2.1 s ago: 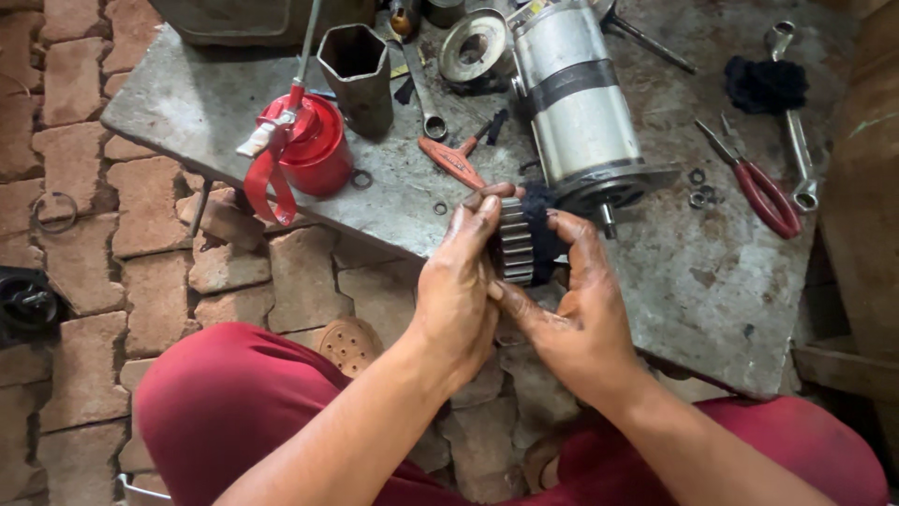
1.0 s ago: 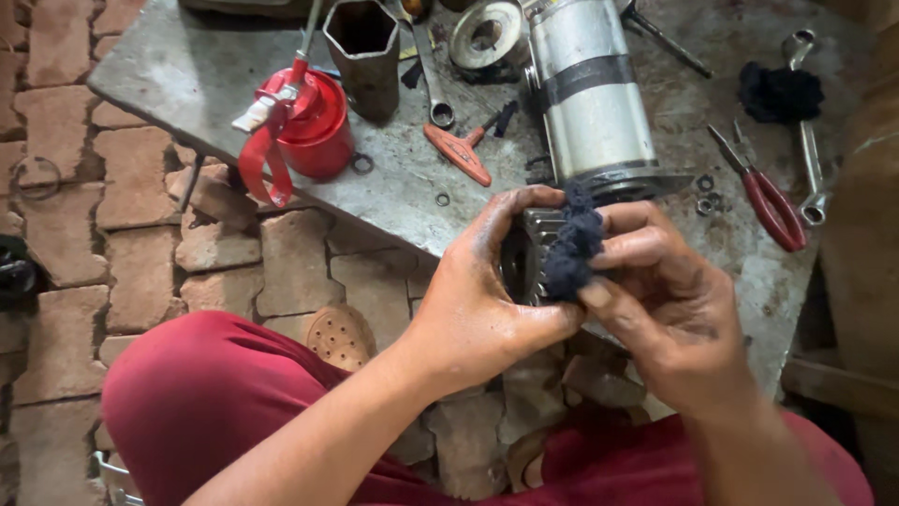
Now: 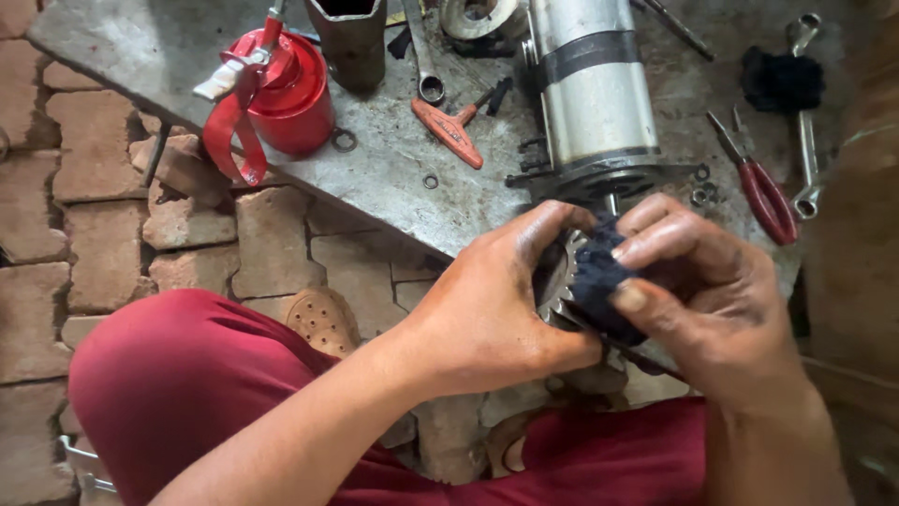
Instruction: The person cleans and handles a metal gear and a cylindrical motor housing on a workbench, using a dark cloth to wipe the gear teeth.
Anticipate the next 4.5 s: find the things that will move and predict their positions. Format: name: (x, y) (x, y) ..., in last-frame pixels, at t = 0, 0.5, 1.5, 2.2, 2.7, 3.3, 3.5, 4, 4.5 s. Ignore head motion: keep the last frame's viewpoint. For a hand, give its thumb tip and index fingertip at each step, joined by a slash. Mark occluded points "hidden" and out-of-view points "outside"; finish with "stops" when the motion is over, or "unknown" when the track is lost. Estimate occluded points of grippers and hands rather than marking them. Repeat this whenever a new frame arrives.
metal gear: (565, 281) (564, 283) (558, 277) (546, 287) (560, 279) (545, 261) (546, 263) (539, 294) (541, 285)
dark cloth: (604, 281) (644, 251) (597, 293) (581, 291) (591, 287) (581, 260) (657, 261) (574, 279) (566, 261)
left hand: (592, 340)/(595, 236) (579, 343)/(582, 236) (580, 329)/(567, 230) (578, 356)/(581, 260) (566, 329)/(557, 223) (564, 305)/(550, 208) (578, 324)/(565, 223) (580, 353)/(578, 235) (570, 333)/(561, 221)
right hand: (617, 295)/(623, 272) (654, 245)/(686, 224) (582, 303)/(597, 284) (588, 321)/(582, 289) (590, 294)/(609, 272) (590, 240)/(606, 237) (659, 235)/(679, 226) (586, 307)/(590, 269) (575, 287)/(584, 263)

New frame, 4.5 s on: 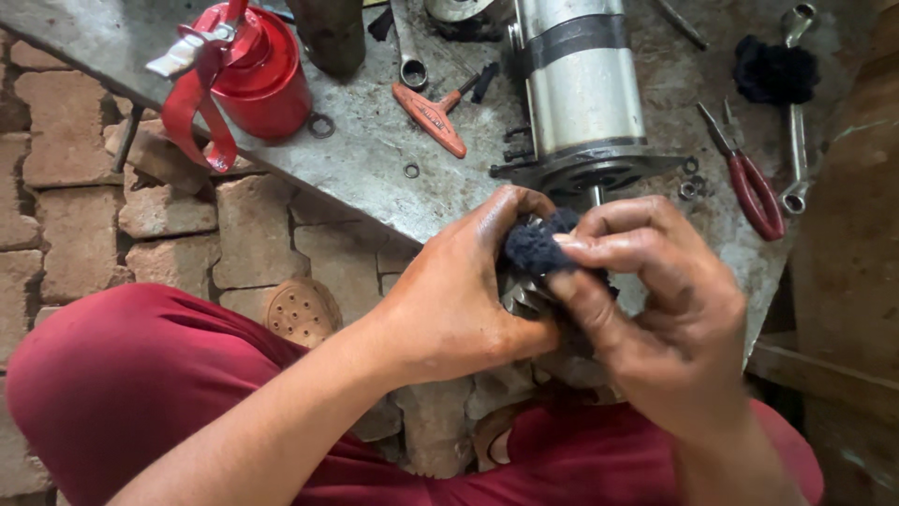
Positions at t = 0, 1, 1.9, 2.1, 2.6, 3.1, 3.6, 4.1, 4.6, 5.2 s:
metal gear: (525, 278) (520, 275) (590, 196) (587, 202) (586, 200) (564, 261) (549, 235) (580, 270) (526, 174) (532, 198)
dark cloth: (551, 253) (552, 254) (626, 216) (623, 222) (619, 207) (606, 248) (602, 235) (644, 206) (581, 222) (585, 211)
left hand: (554, 327)/(547, 213) (545, 323)/(542, 211) (594, 258)/(625, 136) (589, 261)/(618, 141) (580, 265)/(627, 107) (567, 323)/(637, 200) (570, 310)/(634, 201) (582, 328)/(651, 205) (535, 257)/(599, 157) (544, 268)/(584, 144)
right hand: (559, 280)/(569, 255) (562, 286)/(576, 268) (624, 230)/(670, 204) (626, 229)/(676, 220) (649, 215)/(669, 201) (621, 249)/(590, 154) (628, 255)/(589, 142) (648, 236)/(672, 127) (591, 218)/(609, 185) (582, 206)/(606, 168)

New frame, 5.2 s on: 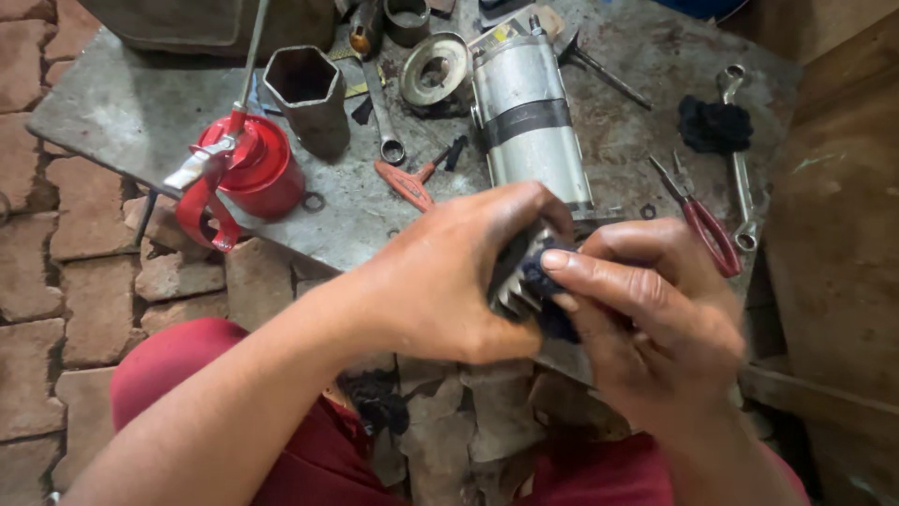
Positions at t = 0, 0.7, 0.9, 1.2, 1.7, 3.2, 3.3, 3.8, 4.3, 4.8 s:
metal gear: (517, 274) (522, 271) (527, 279) (526, 268) (510, 243) (520, 260) (522, 272) (532, 299) (528, 297) (524, 280)
dark cloth: (552, 285) (559, 275) (570, 279) (552, 271) (575, 249) (581, 281) (606, 302) (578, 295) (554, 288) (568, 288)
left hand: (531, 328)/(553, 231) (552, 322)/(570, 222) (558, 307)/(566, 210) (555, 310)/(560, 210) (528, 291)/(535, 194) (537, 303)/(543, 202) (530, 311)/(542, 208) (549, 324)/(567, 221) (548, 319)/(562, 222) (543, 312)/(547, 222)
right hand: (553, 279)/(560, 257) (537, 308)/(560, 266) (550, 283)/(576, 265) (550, 277)/(571, 265) (591, 257)/(584, 238) (616, 273)/(609, 261) (637, 271)/(638, 269) (553, 297)/(575, 271) (570, 288)/(561, 266) (588, 263)/(575, 252)

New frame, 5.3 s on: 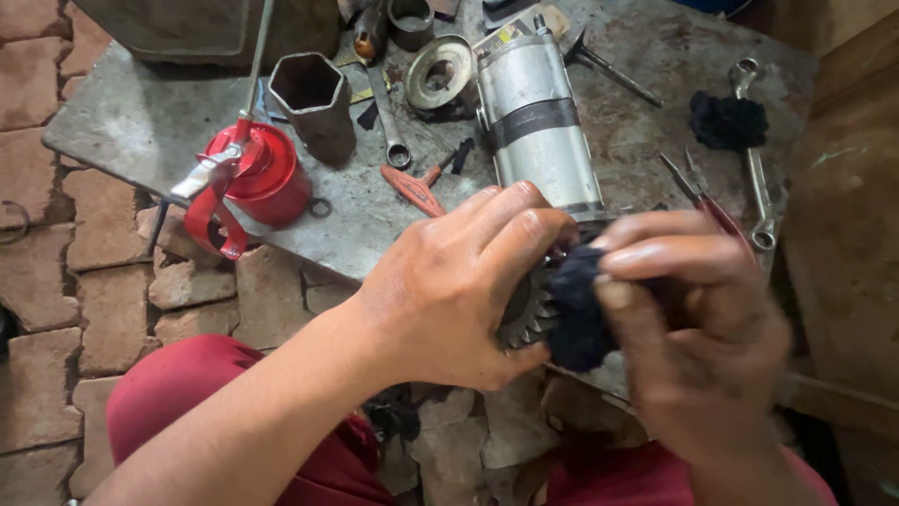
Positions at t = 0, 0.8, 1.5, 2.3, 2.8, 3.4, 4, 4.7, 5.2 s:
metal gear: (534, 302) (522, 308) (527, 313) (523, 311) (518, 304) (519, 311) (527, 296) (514, 290) (517, 229)
dark cloth: (582, 306) (547, 291) (564, 301) (559, 289) (573, 277) (558, 311) (584, 336) (552, 292) (556, 287)
left hand: (542, 339)/(560, 224) (547, 334)/(552, 205) (533, 353)/(575, 177) (529, 346)/(569, 179) (533, 345)/(536, 170) (522, 333)/(576, 175) (494, 312)/(577, 181) (508, 302)/(564, 159) (530, 286)/(513, 154)
right hand: (604, 284)/(624, 265) (570, 291)/(566, 263) (573, 295)/(588, 267) (577, 285)/(568, 255) (574, 290)/(554, 264) (552, 292)/(559, 264) (557, 254)/(577, 224) (530, 251)/(525, 210) (580, 216)/(557, 191)

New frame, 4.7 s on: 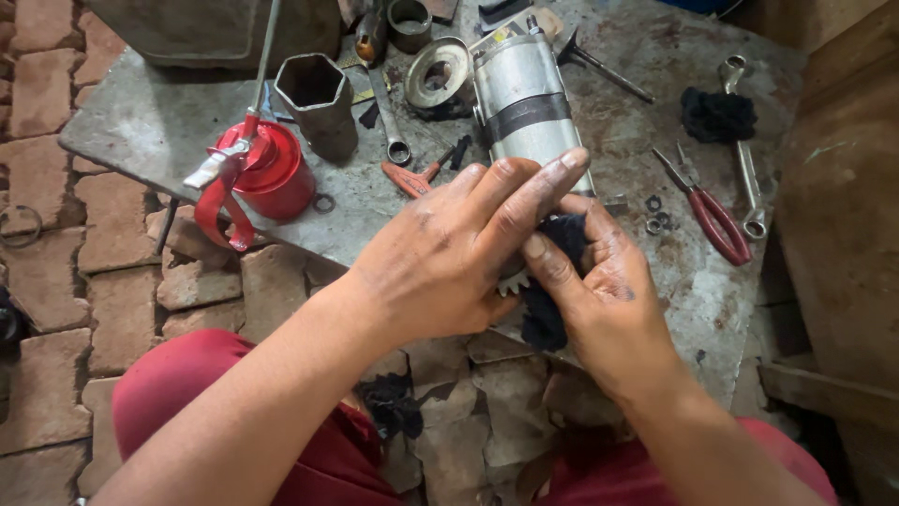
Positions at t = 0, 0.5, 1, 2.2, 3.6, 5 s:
metal gear: (515, 277) (518, 219) (511, 244) hidden (512, 238) (496, 274)
dark cloth: (552, 281) (556, 276) (545, 200) (489, 211) (573, 231) (579, 263)
left hand: (509, 291)/(566, 146) (531, 275)/(515, 145) (535, 284)/(523, 188) (513, 274)/(493, 176) (534, 276)/(537, 193) (484, 174)/(538, 235)
right hand: (530, 240)/(526, 202) (579, 206)/(557, 183) (588, 218)/(558, 174) (501, 288)/(494, 266) (595, 222)/(593, 187) (568, 269)/(582, 247)

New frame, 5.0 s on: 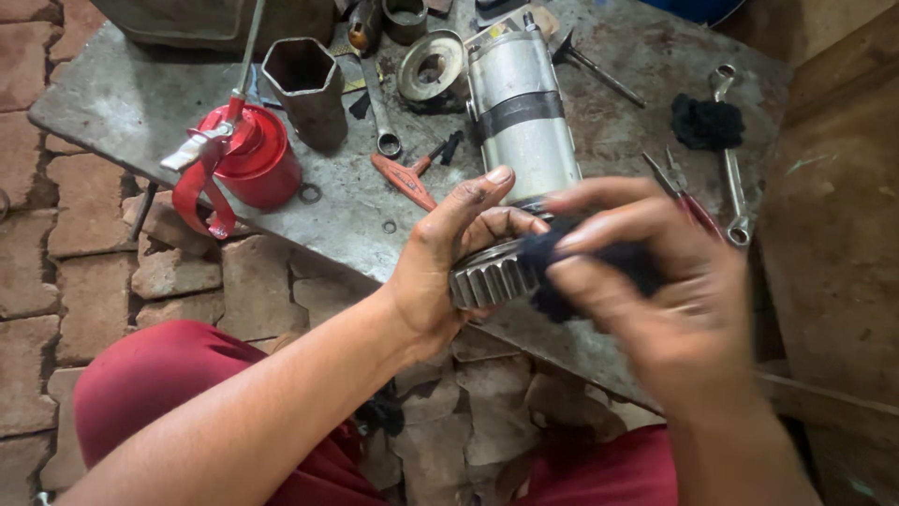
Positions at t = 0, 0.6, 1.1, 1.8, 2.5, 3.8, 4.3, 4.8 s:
metal gear: (496, 275) (506, 276) (512, 270) (517, 270) hidden (519, 247) (511, 267) (529, 241)
dark cloth: (583, 267) (589, 228) (590, 206) (598, 188) (526, 276) (597, 184) (574, 230) (655, 208)
left hand: (487, 174)/(539, 237) (494, 192)/(533, 208) (503, 179)/(545, 215) (494, 206)/(529, 218) (505, 219)/(535, 235) (478, 165)/(525, 227) (488, 161)/(551, 241) (483, 166)/(563, 209)
right hand: (571, 273)/(587, 250) (635, 219)/(626, 172) (584, 220)/(576, 180) (599, 210)/(596, 171) (538, 294)/(541, 245) (570, 194)/(560, 170) (553, 228)/(560, 219) (690, 199)/(613, 166)

